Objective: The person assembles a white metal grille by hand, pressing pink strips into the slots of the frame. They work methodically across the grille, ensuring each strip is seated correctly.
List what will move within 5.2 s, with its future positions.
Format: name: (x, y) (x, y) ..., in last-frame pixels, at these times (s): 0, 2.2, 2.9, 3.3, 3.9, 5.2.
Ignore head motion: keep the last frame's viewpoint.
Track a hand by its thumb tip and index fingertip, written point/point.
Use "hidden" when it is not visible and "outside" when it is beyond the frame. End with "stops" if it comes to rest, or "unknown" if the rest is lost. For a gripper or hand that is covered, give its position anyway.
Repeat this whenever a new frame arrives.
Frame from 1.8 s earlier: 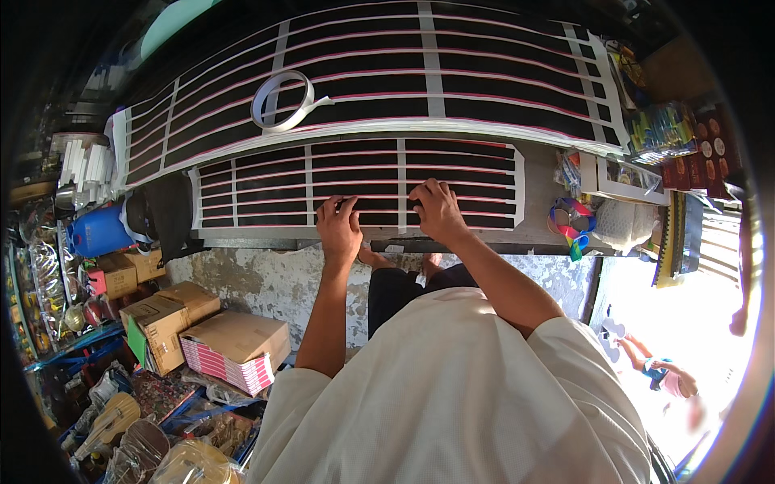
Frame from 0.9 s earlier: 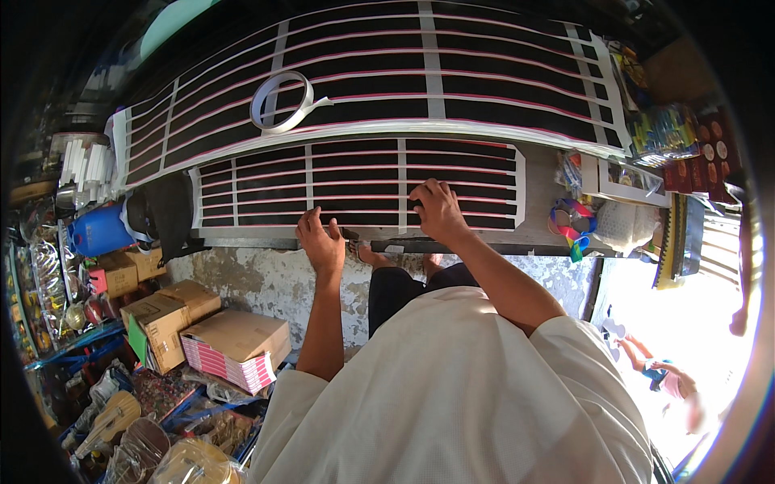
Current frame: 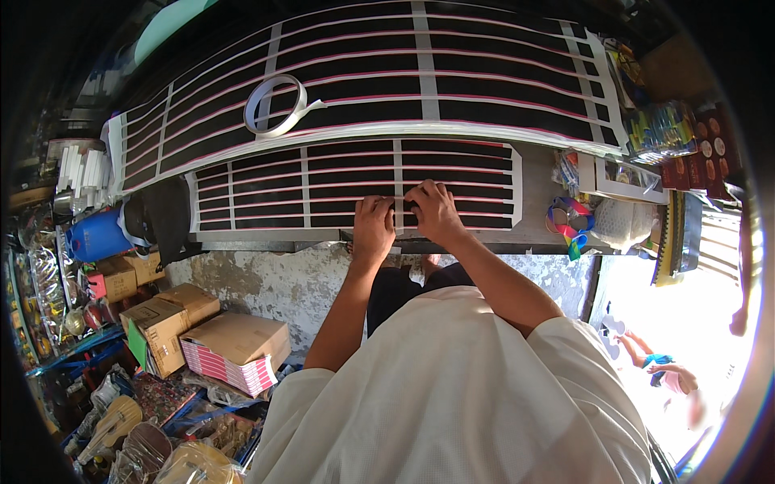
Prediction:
left hand: (390, 211)/(392, 201) (391, 214)/(393, 203) (399, 207)/(401, 196) (330, 236)/(320, 222) (353, 231)/(344, 219) (326, 225)/(311, 218)
right hand: (418, 210)/(408, 198) (416, 216)/(413, 196) (423, 207)/(419, 190) (505, 222)/(521, 216) (503, 225)/(514, 216) (510, 223)/(515, 224)

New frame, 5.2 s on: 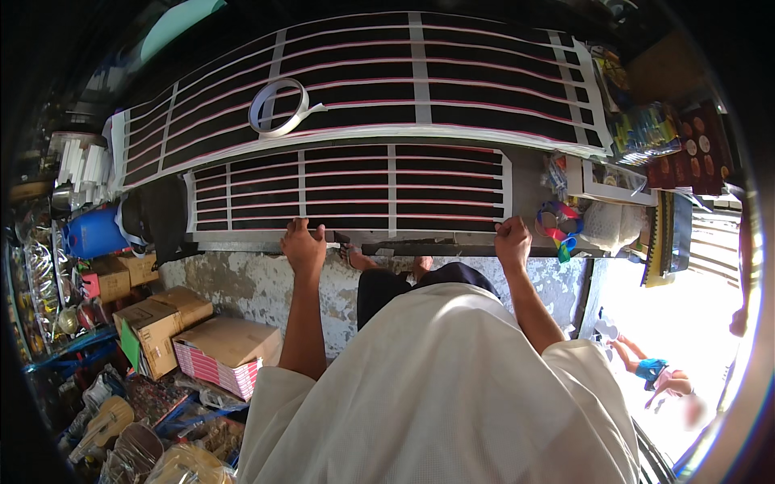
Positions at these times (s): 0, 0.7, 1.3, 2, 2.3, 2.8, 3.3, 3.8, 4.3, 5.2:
left hand: (321, 228)/(306, 220) (322, 231)/(309, 217) (341, 231)/(336, 217) (336, 229)/(332, 216) (338, 229)/(334, 216) (338, 229)/(333, 216) (346, 253)/(340, 244) (364, 293)/(361, 293) (347, 290)/(343, 287) (252, 229)/(250, 218)
right hand: (500, 227)/(506, 228) (499, 221)/(503, 217) (422, 235)/(416, 220) (429, 235)/(423, 219) (429, 235)/(424, 219) (431, 233)/(427, 217) (421, 228)/(419, 215) (442, 249)/(436, 244) (442, 248)/(438, 244) (427, 266)/(425, 258)

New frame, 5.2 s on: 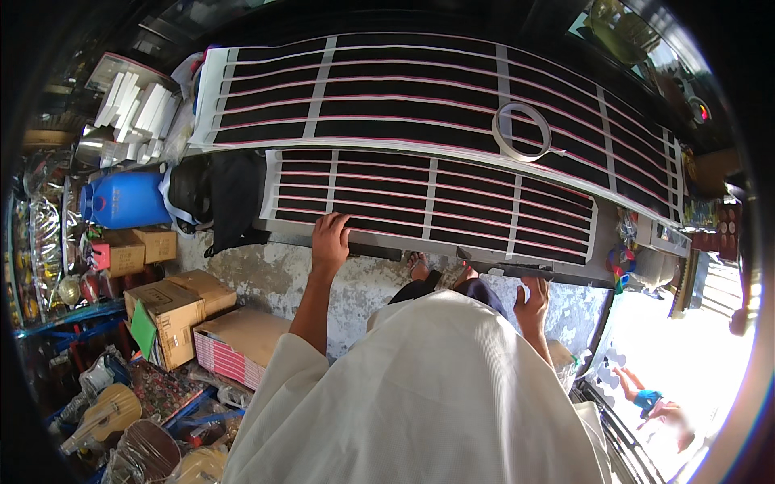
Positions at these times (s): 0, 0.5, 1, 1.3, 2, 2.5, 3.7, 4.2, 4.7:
small black, pink and white striped grille panel: (431, 200) (431, 200) (431, 200) (431, 200) (431, 200) (431, 200) (444, 208) stops
left hand: (347, 228)/(347, 215) (353, 230)/(356, 217) (376, 233)/(381, 221) (393, 235)/(397, 225) (412, 269)/(417, 259) (339, 228)/(339, 216) (476, 250)/(478, 236) (491, 252)/(494, 239) (489, 250)/(494, 240)
right hand: (522, 288)/(525, 281) (517, 297)/(519, 289) (512, 292)/(514, 284) (505, 285)/(507, 278) (501, 286)/(504, 279) (507, 299)/(510, 292) (536, 258)/(537, 247) (513, 256)/(513, 244) (514, 255)/(512, 244)

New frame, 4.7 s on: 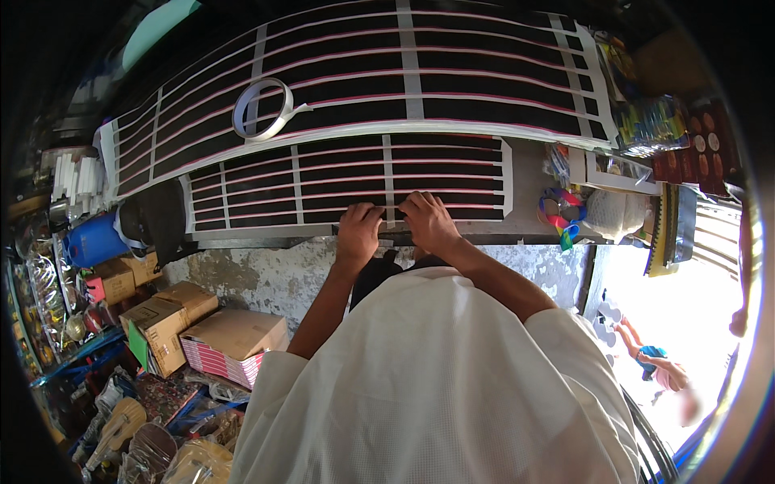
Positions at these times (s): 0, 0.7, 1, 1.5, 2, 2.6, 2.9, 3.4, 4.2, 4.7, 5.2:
left hand: (379, 221)/(382, 209) (381, 220)/(381, 207) (384, 220)/(384, 208) (386, 223)/(385, 213) (391, 220)/(390, 210) (388, 219)/(386, 208) (392, 217)/(389, 208) (353, 239)/(348, 232) (369, 245)/(362, 233) (369, 243)/(362, 227) (371, 235)/(361, 209)
right hand: (412, 221)/(403, 210) (403, 221)/(402, 208) (403, 221)/(402, 207) (403, 219)/(402, 207) (404, 218)/(402, 205) (410, 219)/(403, 207) (408, 218)/(403, 206) (521, 202)/(526, 192) (497, 150)/(501, 134) (503, 178)/(509, 171) (481, 206)/(479, 216)

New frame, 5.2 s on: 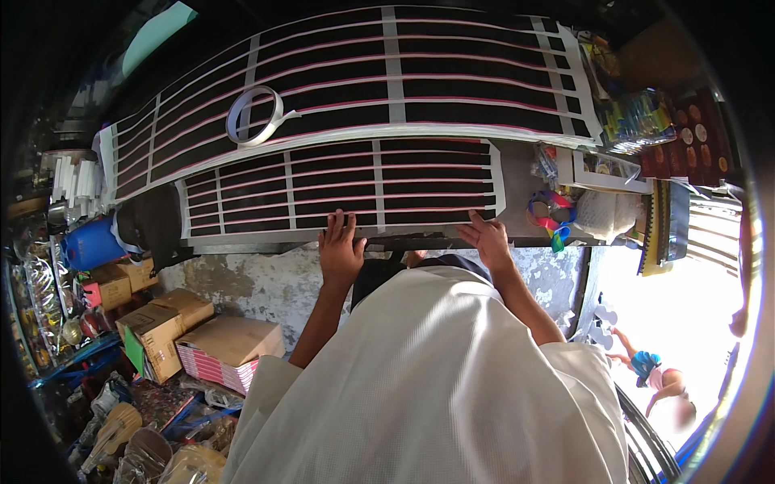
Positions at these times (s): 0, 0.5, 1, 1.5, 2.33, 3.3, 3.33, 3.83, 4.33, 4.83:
right hand: (472, 210)/(470, 220) (471, 202)/(472, 212) (469, 203)/(469, 213) (467, 203)/(465, 208) (467, 203)/(464, 207) (464, 212)/(453, 216) (463, 211)/(452, 214) (461, 206)/(452, 204) (462, 213)/(453, 211) (477, 233)/(471, 236)

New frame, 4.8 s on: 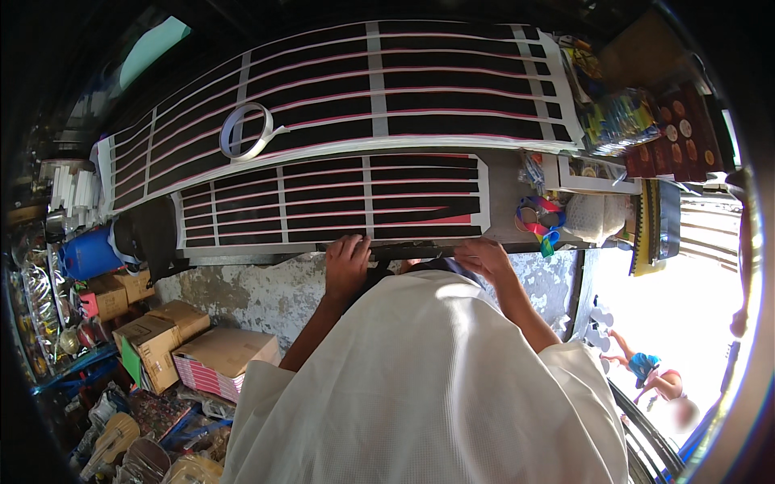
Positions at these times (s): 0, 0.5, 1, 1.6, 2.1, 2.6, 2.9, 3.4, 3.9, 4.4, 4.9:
left hand: (370, 253)/(368, 236) (369, 257)/(368, 239) (373, 257)/(371, 246) (362, 239)/(361, 228) (365, 235)/(358, 217) (364, 235)/(358, 217) (364, 236)/(359, 216) (364, 236)/(358, 217) (367, 234)/(359, 214) (375, 227)/(370, 206) (375, 227)/(369, 202)
right hand: (467, 241)/(461, 244) (385, 369)/(344, 358) outside (496, 226)/(495, 220) (469, 206)/(482, 208) (473, 210)/(480, 215) (473, 213)/(481, 216) (473, 214)/(481, 217) (473, 209)/(484, 209) (469, 203)/(477, 204) (471, 201)/(477, 205)

